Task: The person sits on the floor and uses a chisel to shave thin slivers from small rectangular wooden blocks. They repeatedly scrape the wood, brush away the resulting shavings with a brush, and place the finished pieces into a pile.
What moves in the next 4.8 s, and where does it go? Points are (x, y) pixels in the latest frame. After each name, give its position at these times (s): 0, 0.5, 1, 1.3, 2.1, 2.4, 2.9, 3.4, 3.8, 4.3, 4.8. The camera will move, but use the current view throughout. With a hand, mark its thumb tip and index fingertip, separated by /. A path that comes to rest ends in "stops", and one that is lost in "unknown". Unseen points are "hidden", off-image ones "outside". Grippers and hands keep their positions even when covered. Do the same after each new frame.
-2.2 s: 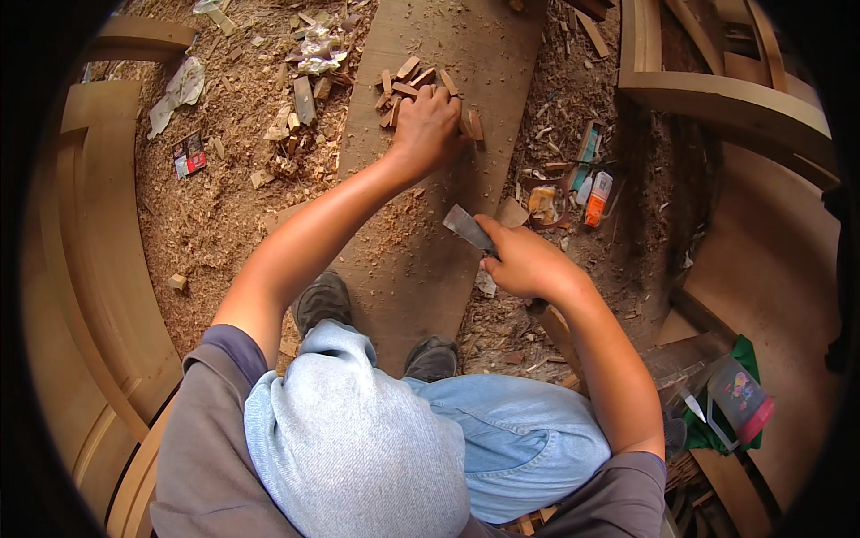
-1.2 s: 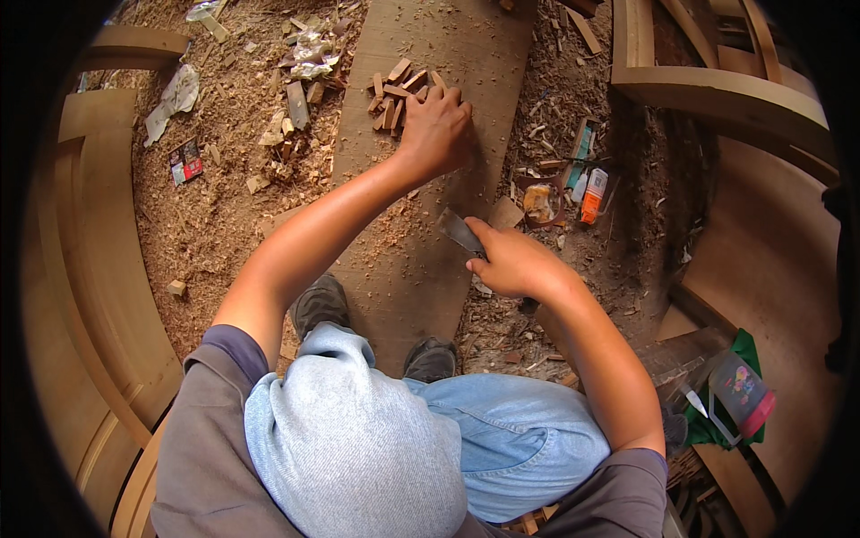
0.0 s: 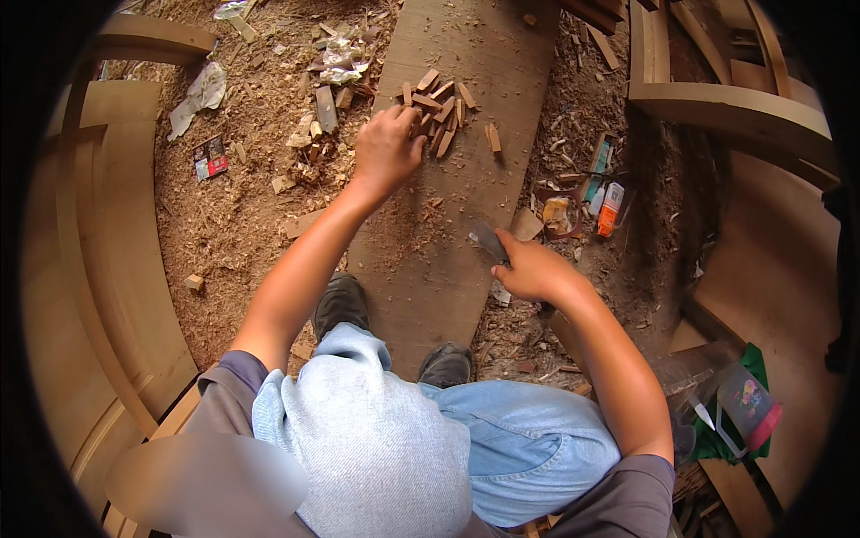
wide chisel with frayed wooden handle: (496, 247) (510, 237) (523, 219) (529, 221) (531, 194) (524, 194) (516, 191) (514, 198) (486, 175) (433, 158) (428, 161)
small rectangular wooden block: hidden (408, 136) (404, 151) (412, 155) (424, 170) (422, 182) (426, 184) (419, 182) (404, 183) stops
left hand: (420, 139)/(415, 120) (410, 144)/(407, 129) (409, 156)/(411, 146) (419, 159)/(418, 152) (419, 177)/(421, 162) (420, 187)/(415, 168) (416, 185)/(413, 178) (413, 184)/(418, 173) (393, 184)/(399, 174) (387, 186)/(385, 166) (390, 186)/(392, 166)
right hand: (501, 274)/(505, 231) (506, 258)/(507, 209) (527, 210)/(507, 211) (546, 205)/(520, 185) (522, 197)/(530, 193) (512, 204)/(528, 188) (515, 201)/(523, 166) (548, 168)/(522, 177) (505, 135)/(489, 150) (458, 114)/(443, 126) (459, 120)/(441, 130)

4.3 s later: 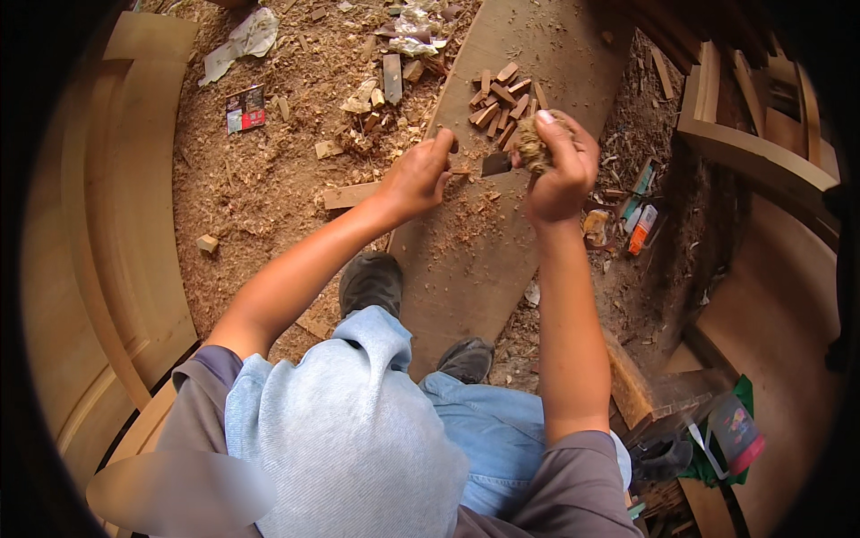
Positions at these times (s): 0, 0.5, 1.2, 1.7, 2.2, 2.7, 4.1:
wide chisel with frayed wooden handle: (517, 155) (515, 157) (505, 162) (515, 162) (514, 161) (513, 164) (496, 165)
right hand: (552, 118)/(533, 125) (556, 125)/(533, 130) (543, 125)/(524, 128) (542, 126)/(525, 125) (525, 128)/(519, 118) (529, 132)/(516, 128) (518, 134)/(502, 133)

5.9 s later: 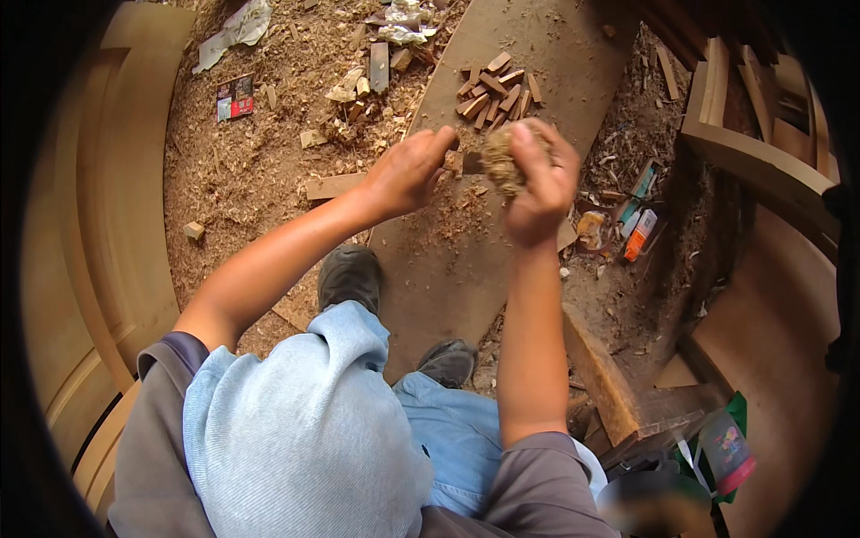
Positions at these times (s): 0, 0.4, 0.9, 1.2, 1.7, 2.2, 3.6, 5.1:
right hand: (526, 123)/(506, 124) (518, 132)/(505, 125) (532, 132)/(508, 131) (514, 132)/(498, 132) (528, 132)/(509, 132) (518, 127)/(502, 131) (508, 128)/(492, 131) (515, 124)/(495, 131)

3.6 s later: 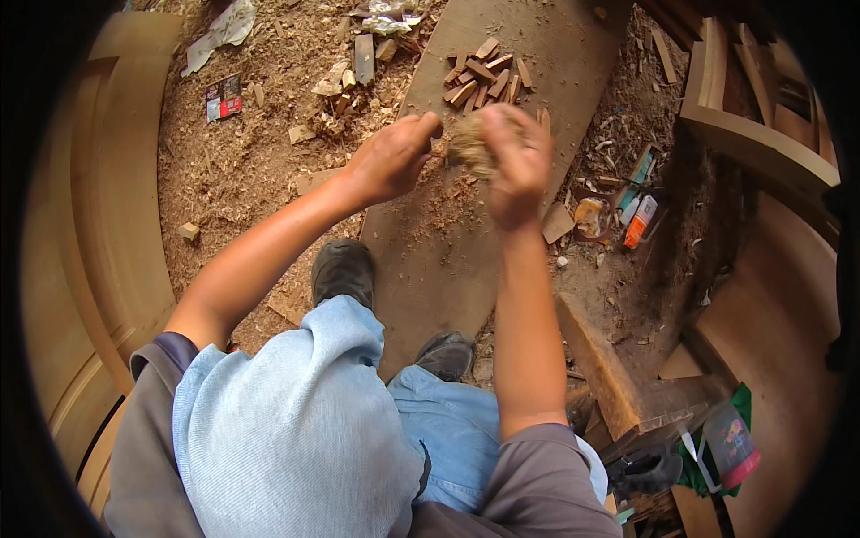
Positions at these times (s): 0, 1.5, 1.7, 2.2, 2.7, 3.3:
wide chisel with frayed wooden handle: (469, 147) (464, 145) (484, 142) (487, 144) (483, 146) (458, 142)

